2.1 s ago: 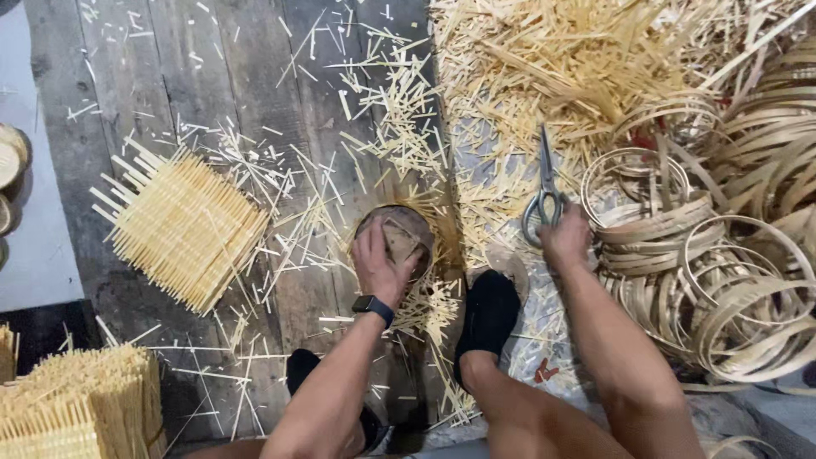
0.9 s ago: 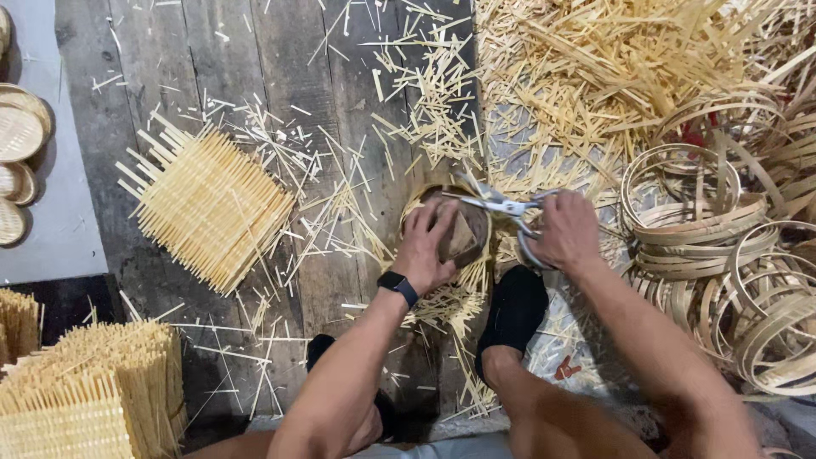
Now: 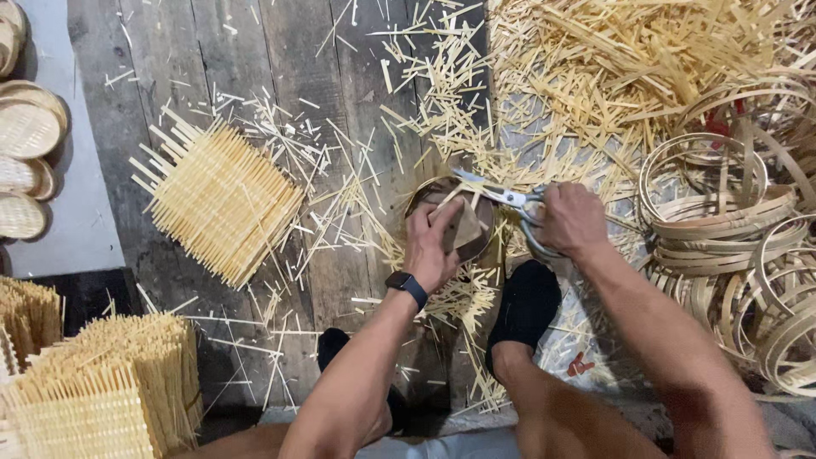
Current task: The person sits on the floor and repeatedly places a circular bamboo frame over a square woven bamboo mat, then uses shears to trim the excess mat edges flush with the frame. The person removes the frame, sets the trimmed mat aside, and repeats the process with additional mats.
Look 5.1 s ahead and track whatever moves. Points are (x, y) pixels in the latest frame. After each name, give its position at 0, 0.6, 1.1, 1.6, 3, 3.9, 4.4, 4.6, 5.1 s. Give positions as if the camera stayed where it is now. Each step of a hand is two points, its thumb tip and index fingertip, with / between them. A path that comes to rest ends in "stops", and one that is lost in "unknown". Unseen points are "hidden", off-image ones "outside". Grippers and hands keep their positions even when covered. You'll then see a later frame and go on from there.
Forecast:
large metal shears: (514, 200) (514, 196) (509, 197) (515, 201) (581, 184) stops
left hand: (448, 254)/(457, 202) (473, 251)/(459, 198) (451, 260)/(469, 215) (459, 246)/(436, 185) (433, 180)/(419, 171) (416, 231)/(419, 235) (433, 246)/(435, 242) (431, 242)/(434, 241) (429, 226)/(430, 210)
right hand: (538, 219)/(559, 207) (528, 219)/(558, 198) (530, 215)/(550, 207) (533, 212)/(549, 198) (571, 215)/(611, 197) (500, 234)/(504, 238) (494, 242)/(495, 248) (488, 235)/(490, 239) (456, 256)/(475, 233)

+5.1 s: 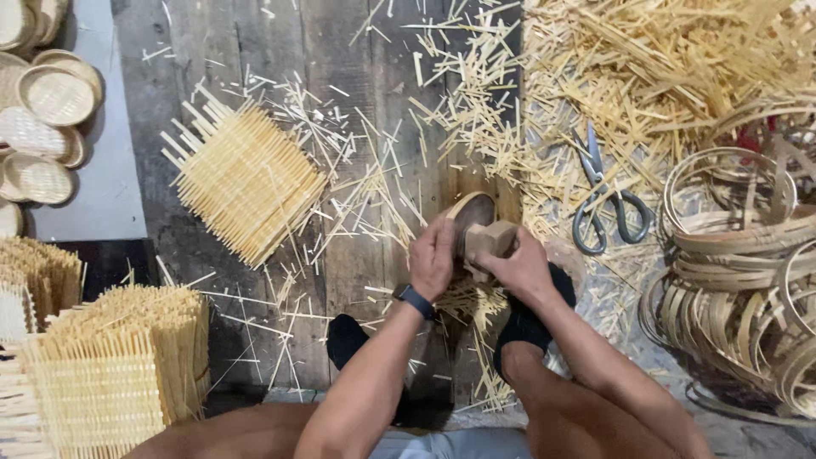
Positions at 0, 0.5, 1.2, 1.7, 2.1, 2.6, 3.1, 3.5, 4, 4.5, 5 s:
round wooden mold with block handle: (479, 233) (545, 222) (450, 220) (444, 215) (444, 215) (444, 215) hidden hidden hidden hidden hidden
round woven bamboo tray: (462, 223) (423, 237) hidden hidden hidden hidden hidden hidden hidden hidden hidden
woven bamboo mat: (249, 182) (249, 182) (249, 182) (249, 182) (234, 163) (211, 156) (422, 214) (434, 211) (448, 214) (459, 210) (459, 210)
left hand: (448, 222)/(450, 206) (386, 225)/(383, 224) (414, 206)/(408, 193) (276, 223)/(242, 190) (264, 212)/(248, 194) (242, 192)/(239, 178) (422, 272)/(438, 252) (400, 217)/(384, 206) (397, 222)/(383, 211) (356, 199)/(317, 177) (566, 261)/(565, 223)
right hand: (473, 255)/(493, 233) (563, 240)/(556, 217) (486, 234)/(483, 241) (498, 247)/(493, 249) (503, 255)/(495, 258) (506, 255)/(496, 259) (497, 216)/(490, 212) (484, 220)/(487, 207) (519, 222)/(544, 205) outside outside

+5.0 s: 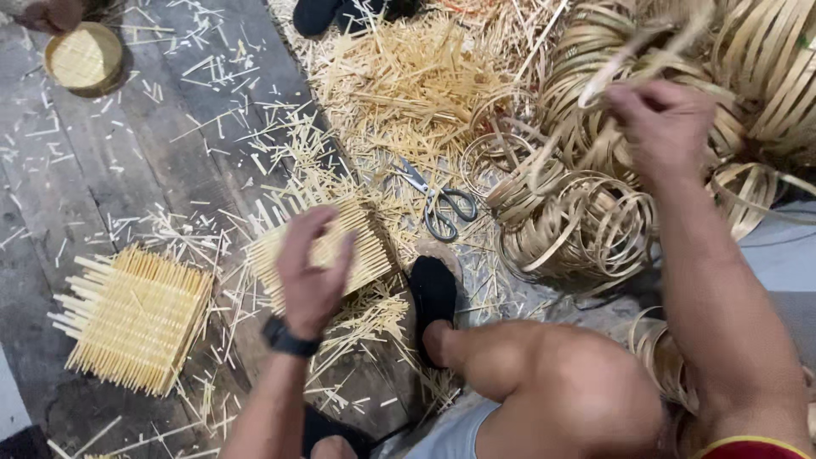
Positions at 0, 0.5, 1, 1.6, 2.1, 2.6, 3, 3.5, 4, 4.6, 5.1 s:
woven bamboo mat: (321, 252) (321, 252) (321, 252) (321, 252) (321, 252) (321, 252) (321, 252) (321, 252) (321, 252) (321, 252) (287, 240)
bamboo hoop: (637, 57) (683, 30) (434, 154) (393, 329) (276, 223) (283, 249) (286, 247) (314, 256) (315, 254) (316, 253) (312, 244)
left hand: (357, 231)/(340, 210) (372, 243)/(361, 219) (404, 225)/(408, 196) (285, 203)/(333, 266) (178, 235)/(210, 228) (218, 221)/(231, 235) (217, 226)/(237, 240) (277, 269)/(270, 260) (284, 274)/(278, 269) (287, 277)/(280, 273) (274, 246)/(275, 245)
right hand: (617, 93)/(618, 90) (643, 42)/(646, 54) (438, 153)/(444, 180) (344, 274)/(340, 258) (309, 138)/(306, 162) (303, 171)/(312, 215) (319, 185)/(318, 209) (344, 229)/(346, 220) (343, 227)/(345, 220) (343, 226)/(346, 219) (320, 288)/(296, 236)

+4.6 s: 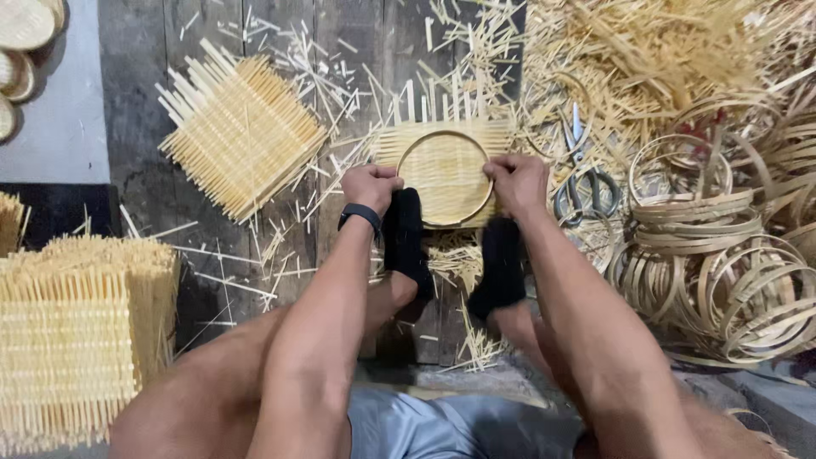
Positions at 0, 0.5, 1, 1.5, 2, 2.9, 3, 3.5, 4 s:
large metal shears: (580, 172) (580, 172) (580, 172) (580, 172) (580, 172) (580, 172) (580, 172) (560, 193) (575, 197)
round wooden mold with block handle: hidden hidden hidden hidden hidden (435, 194) (433, 191) (448, 183) (441, 189)
woven bamboo mat: (445, 172) (449, 153) (447, 125) (430, 131) (442, 157) (486, 173) (486, 165) (494, 149) (470, 157)
bamboo hoop: (445, 179) (452, 170) (454, 164) (442, 173) (441, 185) hidden hidden hidden hidden
thin bamboo hoop: (556, 115) (556, 115) (556, 115) (556, 115) (551, 125) (543, 145) hidden hidden hidden
left hand: (399, 183)/(393, 175) (408, 146)/(407, 145) (437, 133)/(435, 122) (428, 127)/(429, 133) (432, 130)/(421, 135) (451, 219)/(430, 169) (456, 211)/(422, 157) (462, 214)/(453, 149) (466, 212)/(424, 168)
right hand: (490, 168)/(495, 162) (437, 219)/(444, 153) (427, 210)/(430, 163) (442, 140)/(446, 121) (451, 127)/(457, 136) (564, 178)/(561, 175) (610, 185)/(600, 182) (553, 225)/(584, 208) (547, 224)/(552, 230)

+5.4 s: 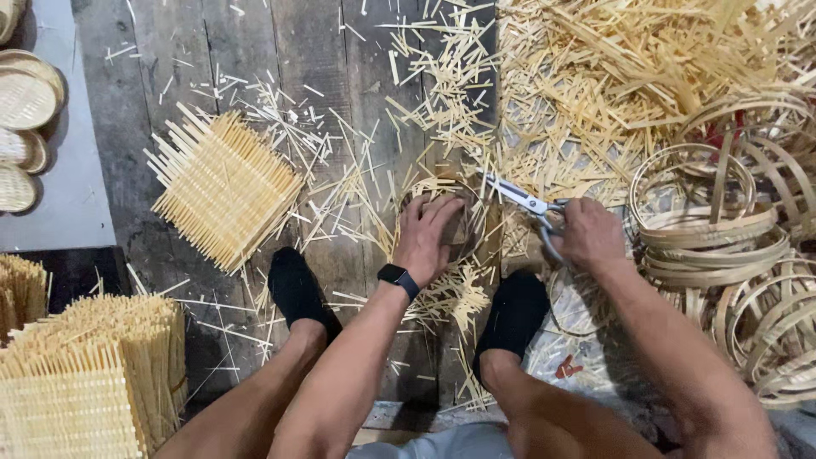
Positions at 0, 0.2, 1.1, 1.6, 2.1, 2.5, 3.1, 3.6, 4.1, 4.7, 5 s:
large metal shears: (535, 207) (511, 210) (510, 199) (522, 209) (521, 206) (523, 202) (554, 180) (527, 191) (518, 192) stops
round wooden mold with block handle: (445, 222) (448, 226) (447, 222) (449, 222) (438, 220) (441, 221) (441, 224) (454, 237) (448, 237) (448, 240) (441, 240)
woven bamboo mat: (445, 221) (448, 225) (447, 223) (449, 222) (438, 220) (441, 221) (441, 224) (454, 235) (448, 237) (448, 240) (442, 239)
left hand: (439, 250)/(457, 203) (437, 248)/(467, 207) (451, 260)/(448, 190) (448, 255)/(448, 197) (465, 250)/(446, 199) (454, 259)/(458, 210) (435, 223)/(421, 187) (448, 203)/(445, 189) (427, 194)/(415, 180) (409, 237)/(403, 236) (425, 268)/(427, 260)
right hand: (542, 233)/(569, 223) (524, 230)/(549, 213) (530, 215)/(547, 200) (533, 223)/(556, 208) (527, 224)/(549, 201) (537, 214)/(555, 207) (544, 202)/(569, 201) (511, 229)/(531, 202) (486, 230)/(501, 223) (486, 241)/(490, 239) (475, 249)/(480, 252)

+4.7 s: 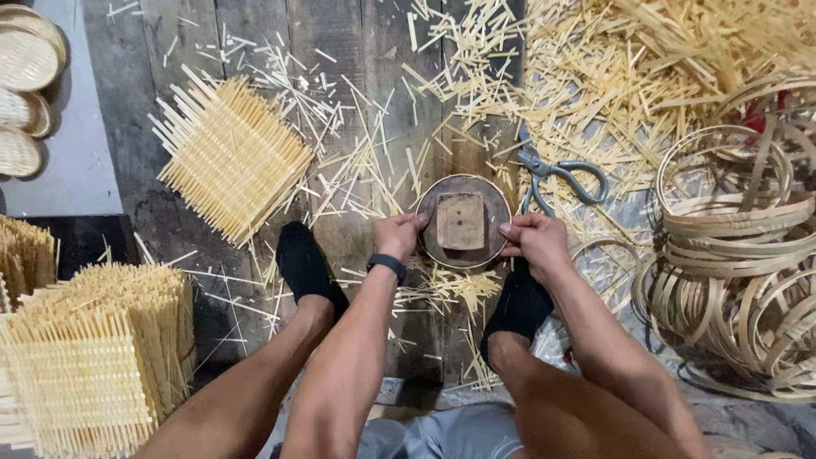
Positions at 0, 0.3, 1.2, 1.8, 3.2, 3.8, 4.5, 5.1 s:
round wooden mold with block handle: (463, 222) (457, 221) (463, 196) (535, 222) (447, 203) hidden hidden hidden
woven bamboo mat: (463, 222) (457, 221) (446, 186) (403, 225) hidden hidden hidden hidden
woven bamboo mat: (235, 157) (235, 157) (235, 157) (235, 157) (193, 130) (440, 199) (433, 208) (465, 221)
bamboo hoop: hidden hidden hidden hidden hidden (718, 179) (776, 196) outside
left hand: (422, 217)/(416, 216) (437, 250)/(440, 242) (424, 182)/(427, 173) (365, 220)/(365, 210) (224, 172)/(219, 162) (401, 218)/(366, 184) (388, 221)/(357, 193) (441, 172)/(411, 131)
right hand: (503, 225)/(507, 223) (490, 233)/(495, 236) (443, 227)/(489, 192) (539, 249)/(549, 212) (506, 223)/(501, 227) (487, 199)/(490, 197) (744, 195)/(795, 203) outside

